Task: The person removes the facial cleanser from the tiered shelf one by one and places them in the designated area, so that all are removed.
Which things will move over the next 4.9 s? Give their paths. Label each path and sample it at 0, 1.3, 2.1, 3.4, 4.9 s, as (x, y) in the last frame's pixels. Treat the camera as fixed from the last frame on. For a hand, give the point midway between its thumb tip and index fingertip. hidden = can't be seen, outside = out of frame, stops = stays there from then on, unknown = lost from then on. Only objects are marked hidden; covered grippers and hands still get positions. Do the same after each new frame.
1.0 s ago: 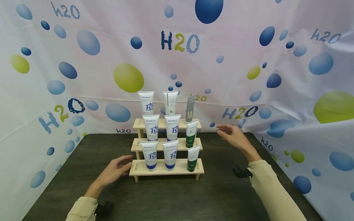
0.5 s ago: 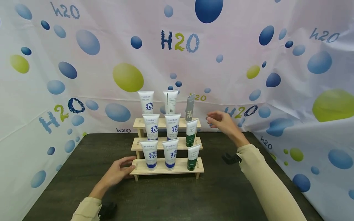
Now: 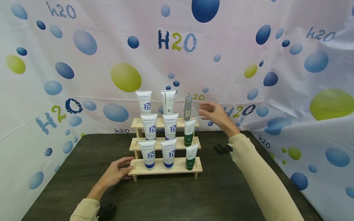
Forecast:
slim silver tube with white cap: (188, 109) (187, 109) (191, 108) (208, 116) (209, 141)
right hand: (199, 107) (189, 108) (192, 106) (210, 113) (209, 139)

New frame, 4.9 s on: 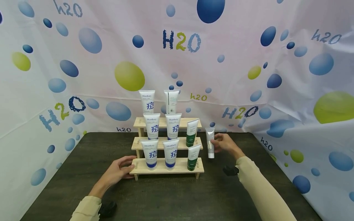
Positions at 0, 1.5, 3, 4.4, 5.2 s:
slim silver tube with white cap: (211, 142) (209, 152) (206, 152) stops
right hand: (211, 140) (211, 148) (212, 140) (177, 99) (173, 100)

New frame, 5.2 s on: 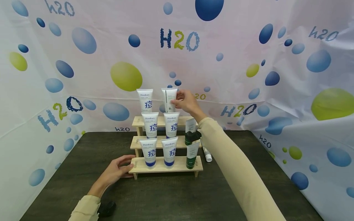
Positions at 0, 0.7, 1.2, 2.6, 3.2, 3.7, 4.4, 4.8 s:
large white tube with green stripe and cap: (170, 104) (191, 90) (207, 102) (215, 131) (217, 139) (216, 143) (214, 144) (214, 145)
right hand: (172, 99) (194, 84) (208, 95) (216, 126) (219, 134) (218, 137) stops

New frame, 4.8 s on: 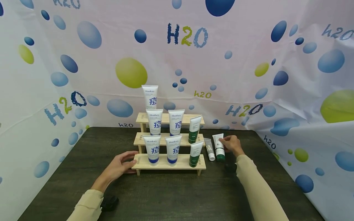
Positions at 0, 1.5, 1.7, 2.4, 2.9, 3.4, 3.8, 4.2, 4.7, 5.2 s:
large white tube with green stripe and cap: (219, 147) (220, 149) (220, 148) (228, 151) stops
right hand: (222, 141) (224, 142) (224, 143) (222, 127) (213, 114) (206, 106) (200, 100) (185, 97) (171, 96) (162, 95)

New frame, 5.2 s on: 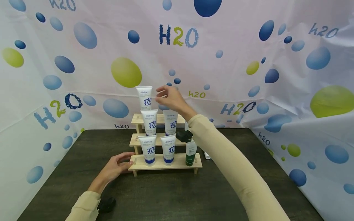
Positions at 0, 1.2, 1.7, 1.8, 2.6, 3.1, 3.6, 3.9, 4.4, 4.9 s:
white Hanhoo tube with blue band: (145, 102) (145, 102) (147, 101) (148, 101) (175, 79) (197, 82) (216, 104) (221, 120) (228, 135) (229, 141)
right hand: (156, 95) (148, 96) (149, 95) (150, 93) (180, 69) (202, 72) (219, 95) (223, 111) (229, 126) (231, 133)

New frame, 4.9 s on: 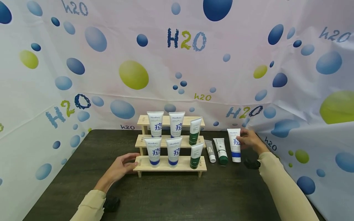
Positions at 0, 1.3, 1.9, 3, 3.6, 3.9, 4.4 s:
right hand: (237, 136) (239, 144) (239, 145) (238, 146) (238, 131) (226, 128) (212, 127)

